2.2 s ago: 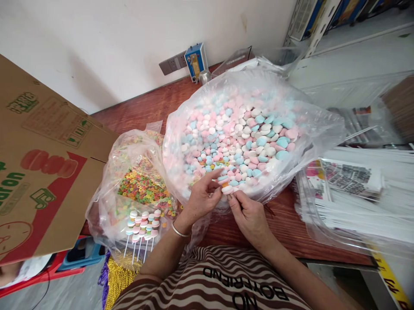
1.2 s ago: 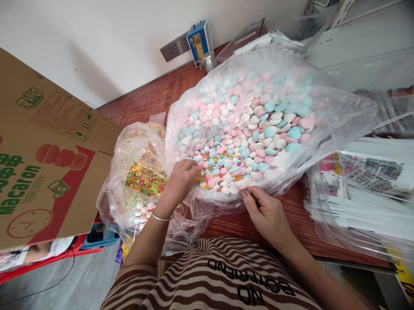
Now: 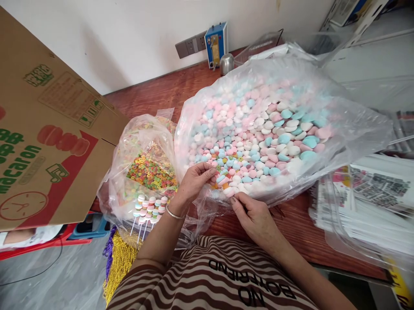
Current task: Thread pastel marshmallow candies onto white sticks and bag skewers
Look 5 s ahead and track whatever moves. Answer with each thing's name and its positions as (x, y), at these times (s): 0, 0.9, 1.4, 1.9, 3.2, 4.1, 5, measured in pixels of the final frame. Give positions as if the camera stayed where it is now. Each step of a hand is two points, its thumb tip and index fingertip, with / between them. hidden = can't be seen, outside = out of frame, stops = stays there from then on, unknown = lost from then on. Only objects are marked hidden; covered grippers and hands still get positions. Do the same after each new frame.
marshmallow skewer with orange and green gummies: (225, 186) (243, 183) (236, 185) (236, 188) (231, 188) (226, 183) (280, 177)
left hand: (218, 170)/(215, 173) (229, 172)/(229, 173) (229, 171)/(224, 170) (230, 169)/(225, 169) (214, 177)/(216, 175) (220, 162)/(226, 167) (246, 143)/(250, 143)
right hand: (234, 201)/(237, 212) (247, 198)/(249, 210) (243, 201)/(244, 213) (245, 203)/(248, 217) (240, 201)/(236, 206) (241, 204)/(231, 198) (285, 197)/(274, 203)

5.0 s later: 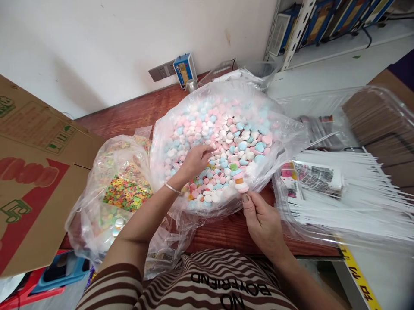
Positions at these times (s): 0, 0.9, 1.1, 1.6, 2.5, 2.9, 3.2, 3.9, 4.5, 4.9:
marshmallow skewer with orange and green gummies: (239, 181) (250, 177) (250, 177) (248, 177) (242, 179) (240, 180) (239, 180) (215, 194) (214, 192) (210, 190)
pink and white marshmallow: hidden hidden hidden hidden hidden hidden (213, 157) (203, 173) (209, 177) (206, 178)
left hand: (212, 154)/(216, 153) (209, 146)/(208, 149) (212, 149)/(212, 150) (216, 154)/(216, 156) (214, 163)/(219, 160) (219, 164)/(219, 150) (217, 160)/(218, 155) (208, 178)/(205, 167) (210, 182)/(212, 173) (207, 179)/(208, 175)
right hand: (244, 198)/(239, 205) (252, 196)/(243, 199) (252, 195)/(243, 198) (250, 195)/(244, 200) (244, 196)/(241, 203) (243, 197)/(240, 203) (242, 197)/(239, 202) (224, 208)/(224, 218) (222, 208)/(220, 217) (219, 205)/(217, 213)

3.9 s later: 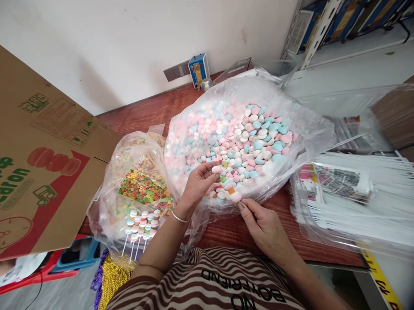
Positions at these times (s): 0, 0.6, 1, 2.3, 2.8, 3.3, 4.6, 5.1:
marshmallow skewer with orange and green gummies: (232, 189) (232, 188) (227, 185) (187, 202) hidden hidden (156, 221) (156, 221)
white skewer stick: hidden hidden hidden hidden hidden hidden (286, 178) (266, 189)
pink and white marshmallow: (217, 170) (224, 174) (222, 174) (174, 195) hidden hidden hidden hidden
left hand: (223, 174)/(220, 164) (225, 179)/(226, 170) (222, 175)/(223, 171) (166, 194)/(173, 191) unknown
right hand: (240, 205)/(238, 215) (237, 204)/(234, 214) (234, 202)/(231, 210) (197, 226)/(197, 226) (353, 209)/(347, 206) (371, 204)/(347, 198) (278, 193)/(276, 176) (266, 201)/(260, 189)

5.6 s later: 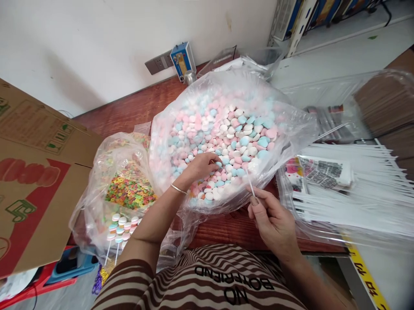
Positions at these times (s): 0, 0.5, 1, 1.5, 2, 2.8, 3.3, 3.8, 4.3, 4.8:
white skewer stick: (252, 188) (248, 188) (229, 191) (227, 195) (223, 194) (223, 192) (219, 196) (210, 199) (207, 200) (210, 198)
blue and white marshmallow: hidden hidden (216, 174) (214, 178) (218, 182) (219, 185) (216, 189) (205, 193) (202, 194) (206, 191)
left hand: (217, 167)/(220, 166) (218, 165)/(221, 161) (220, 183)/(219, 171) (219, 184)/(218, 173) (217, 187)/(221, 179) (181, 184)/(183, 180) (190, 183)/(191, 184) (191, 184)/(194, 185) (196, 188)/(194, 187) (184, 187)/(187, 187)
right hand: (251, 200)/(245, 188) (250, 200)/(244, 189) (233, 202)/(224, 186) (232, 207)/(222, 190) (229, 206)/(219, 191) (225, 197)/(222, 191) (222, 201)/(218, 194) (212, 204)/(207, 198) (209, 204)/(204, 200) (212, 202)/(210, 201)

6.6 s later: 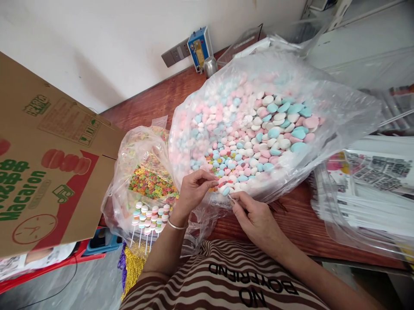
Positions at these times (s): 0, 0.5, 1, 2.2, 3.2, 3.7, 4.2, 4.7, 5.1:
white skewer stick: (230, 197) (230, 200) (230, 201) (243, 195) (289, 192) (286, 190) (282, 189) (279, 189) (254, 193)
blue and white marshmallow: (226, 190) (226, 194) (227, 196) (240, 188) (286, 182) (283, 181) (279, 181) (275, 180) (250, 186)
red gummy candy: (218, 183) (220, 185) (222, 188) (236, 181) (284, 174) (281, 173) (277, 173) (272, 173) (246, 179)
left hand: (219, 182)/(214, 182) (218, 184)/(217, 188) (217, 187)/(218, 191) (216, 176)/(217, 177) (240, 146)/(239, 140) (230, 136)/(229, 137) (228, 141)/(231, 140) (228, 145)/(233, 142) (241, 173)/(237, 162)
right hand: (234, 203)/(229, 205) (232, 205)/(226, 209) (233, 207)/(227, 211) (243, 195)/(246, 207) (285, 194)/(280, 199) (283, 194)/(279, 200) (280, 193)/(277, 200) (276, 193)/(273, 199) (257, 198)/(252, 204)

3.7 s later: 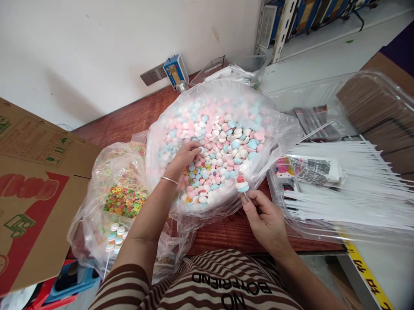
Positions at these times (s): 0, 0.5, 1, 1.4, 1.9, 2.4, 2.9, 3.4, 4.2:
white skewer stick: (245, 195) (243, 193) (240, 194) (222, 200) (212, 217) (210, 219) (214, 213) (239, 197) (228, 198)
blue and white marshmallow: (243, 187) (240, 187) (237, 186) (218, 193) (207, 210) (206, 212) (210, 208) (236, 190) (224, 192)
red gummy candy: (241, 180) (238, 180) (235, 180) (214, 188) (203, 203) (202, 206) (219, 195) (233, 184) (222, 186)
blue and white marshmallow: hidden hidden hidden (204, 178) (195, 191) (200, 198) (206, 200) (231, 178) (219, 180)
left hand: (203, 149)/(202, 149) (202, 153)/(205, 152) (202, 156)/(206, 154) (208, 182)/(206, 172) (201, 198)/(198, 185) (201, 204)/(204, 194) (203, 207)/(210, 198) (192, 167)/(199, 167) (170, 186)/(178, 179)
right hand: (243, 198)/(241, 204) (240, 198)/(240, 204) (238, 198)/(237, 203) (223, 204)/(221, 211) (212, 222)/(212, 229) (211, 223)/(213, 236) (212, 213)/(216, 225) (236, 199)/(233, 206) (227, 201)/(229, 209)

